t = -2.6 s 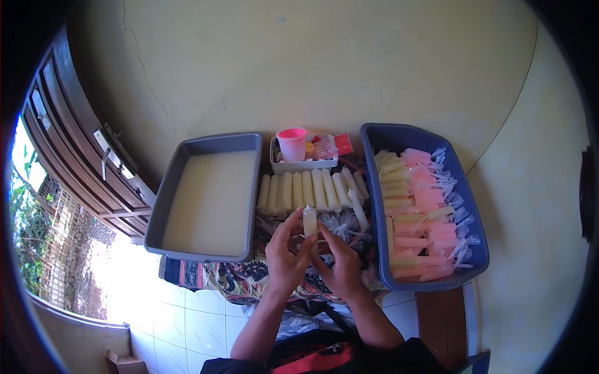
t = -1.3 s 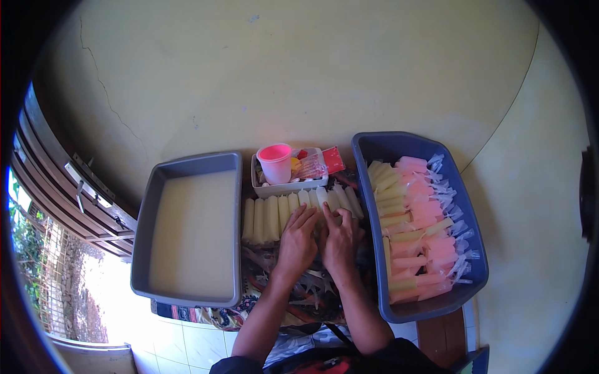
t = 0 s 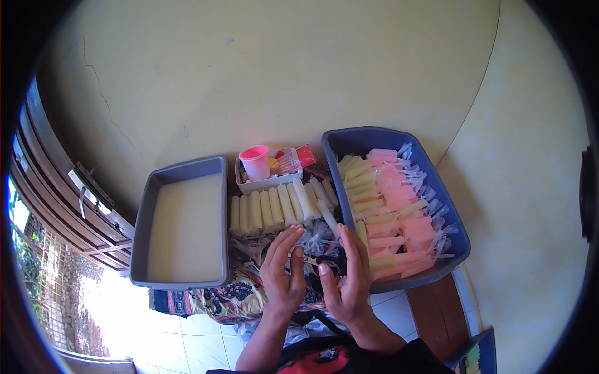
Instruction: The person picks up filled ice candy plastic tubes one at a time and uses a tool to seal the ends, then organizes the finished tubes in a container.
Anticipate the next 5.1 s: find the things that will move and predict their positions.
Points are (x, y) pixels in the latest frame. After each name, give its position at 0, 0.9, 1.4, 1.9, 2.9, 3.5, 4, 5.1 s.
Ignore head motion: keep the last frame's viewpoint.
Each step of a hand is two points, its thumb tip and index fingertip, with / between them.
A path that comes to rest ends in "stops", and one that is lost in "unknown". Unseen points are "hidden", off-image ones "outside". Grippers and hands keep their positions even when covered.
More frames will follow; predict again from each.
pale yellow ice candy tube: (381, 219) (381, 219) (376, 223) (376, 230) (397, 200) (304, 227) (292, 240) (280, 251)
left hand: (295, 248)/(299, 230) (377, 207)/(383, 198) (366, 234)/(364, 226) (364, 238)/(363, 232) (378, 204)/(370, 172) (298, 237)/(286, 223) (291, 250)/(281, 233) (280, 258)/(275, 242)
right hand: (326, 264)/(345, 228) (397, 210)/(403, 183) (385, 224)/(383, 219) (382, 235)/(382, 226) (395, 213)/(402, 195) (303, 242)/(314, 215) (300, 256)/(304, 234) (322, 282)/(321, 258)

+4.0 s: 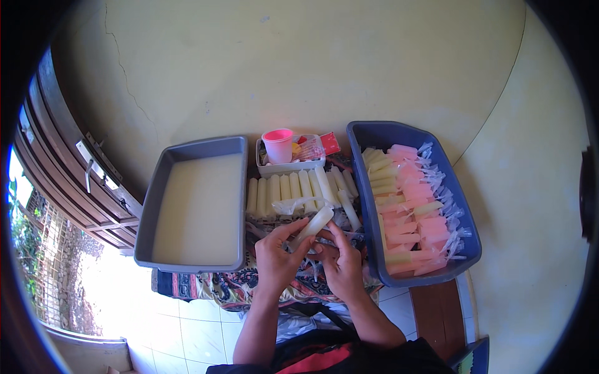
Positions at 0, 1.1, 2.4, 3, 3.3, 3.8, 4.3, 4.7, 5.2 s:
pale yellow ice candy tube: (313, 228) (298, 238) (296, 239) (298, 245) (298, 247) (294, 246) (294, 244) stops
black-handled scissors: hidden (328, 254) (322, 257) (321, 258) (321, 263) (320, 267) (326, 266) (326, 259) (323, 259)
left hand: (311, 238)/(302, 220) (297, 246)/(293, 229) (291, 249)/(292, 230) (291, 256)/(294, 239) (289, 257)/(293, 240) (284, 258)/(289, 240) (287, 257)/(288, 239) (293, 256)/(293, 238) (293, 254)/(292, 237)
right hand: (319, 245)/(324, 223) (334, 274)/(335, 249) (316, 287)/(324, 244) (315, 288)/(325, 248) (314, 289)/(323, 251) (315, 296)/(321, 255) (324, 288)/(331, 252) (328, 283)/(329, 252) (324, 284)/(324, 250)

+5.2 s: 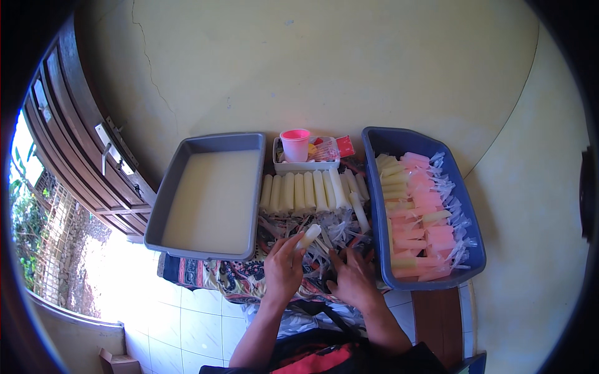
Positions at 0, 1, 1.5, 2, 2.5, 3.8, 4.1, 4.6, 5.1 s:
pale yellow ice candy tube: (307, 238) (337, 181) (345, 181) (347, 177) (349, 187) stops
left hand: (302, 250)/(302, 233) (328, 191)/(329, 181) (332, 203)/(340, 184) (343, 201)/(346, 183) (343, 203)/(346, 183) (338, 244)/(343, 229) (375, 238)/(383, 225) (401, 245)/(405, 237) (382, 273)/(383, 260)
right hand: (330, 283)/(333, 249) (331, 201)/(344, 172) (347, 197)/(352, 177) (346, 200)/(353, 182) (347, 203)/(354, 184) (363, 267)/(380, 235) (402, 255)/(426, 224) (418, 264)/(424, 241) (409, 277)/(407, 266)

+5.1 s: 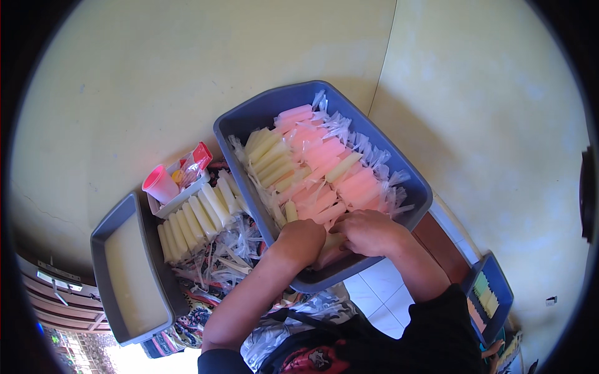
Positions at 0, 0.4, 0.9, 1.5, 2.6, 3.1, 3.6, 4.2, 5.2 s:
pale yellow ice candy tube: (331, 242) (332, 234) (309, 204) (198, 256) (207, 262) (202, 268) (197, 263) (202, 268) (209, 270)
black-handled scissors: (238, 267) (238, 267) (238, 267) (238, 267) (256, 270) (260, 263) (262, 288) (242, 281) (247, 279)
left hand: (314, 259)/(310, 244) (326, 241)/(327, 224) (311, 208)/(294, 183) (202, 260)/(195, 253) (217, 264)/(199, 252) (213, 269)/(194, 257) (208, 267)/(192, 254) (208, 274)/(198, 261) (214, 278)/(205, 265)
right hand: (346, 247)/(339, 235) (344, 243)/(342, 230) (309, 227)/(314, 188) (218, 281)/(202, 233) (267, 289)/(259, 265) (277, 289)/(267, 262) (262, 321)/(250, 268) (252, 317)/(234, 267) (257, 314)/(242, 269)

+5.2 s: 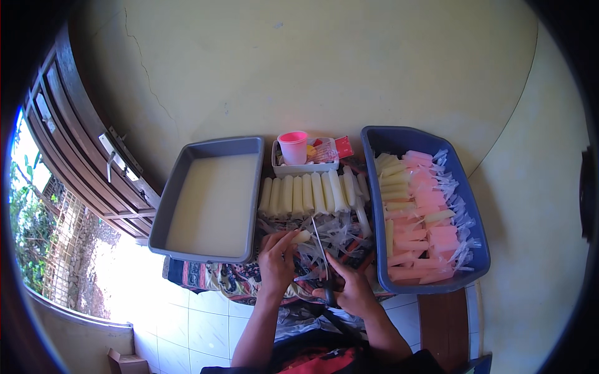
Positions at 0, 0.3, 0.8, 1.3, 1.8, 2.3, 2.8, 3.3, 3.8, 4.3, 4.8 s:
pale yellow ice candy tube: (299, 238) (292, 238) (296, 238) (295, 238) (301, 238) (291, 207) (283, 191) (278, 188) (277, 195) stops
black-handled scissors: (326, 263) (334, 256) (327, 251) (327, 252) (333, 246) stops
left hand: (294, 247)/(297, 232) (289, 246)/(291, 232) (291, 247)/(291, 231) (293, 246)/(292, 231) (304, 246)/(295, 231) (291, 218)/(282, 208) (279, 205)/(278, 196) (288, 209)/(282, 195) (285, 210)/(280, 198) (290, 214)/(281, 200) (321, 240)/(323, 222)
right hand: (314, 296)/(324, 253) (332, 283)/(337, 247) (335, 273)/(328, 249) (333, 276)/(325, 251) (314, 261)/(318, 231) (291, 234)/(296, 204) (288, 208)/(288, 190) (290, 214)/(288, 195) (286, 217)/(286, 197) (295, 224)/(294, 201) (335, 252)/(353, 217)

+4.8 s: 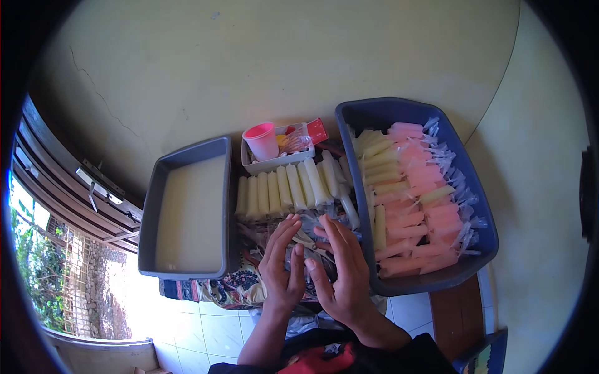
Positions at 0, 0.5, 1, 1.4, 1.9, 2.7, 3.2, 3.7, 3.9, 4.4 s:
pale yellow ice candy tube: (436, 194) (436, 194) (436, 194) (427, 198) (420, 195) (323, 218) (284, 243) (285, 237) (289, 238) (282, 237)
left hand: (298, 243)/(298, 223) (369, 214)/(379, 201) (407, 194)/(412, 183) (408, 205)/(414, 194) (409, 213)/(412, 201) (317, 239)/(312, 208) (287, 256)/(276, 230) (289, 247)/(279, 223) (292, 248)/(282, 223) (286, 246)/(277, 222)
right hand: (312, 258)/(327, 217) (398, 232)/(424, 189) (437, 205)/(441, 172) (436, 203)/(432, 193) (430, 206)/(431, 198) (327, 232)/(335, 210) (294, 251)/(292, 232) (327, 271)/(326, 245) stops

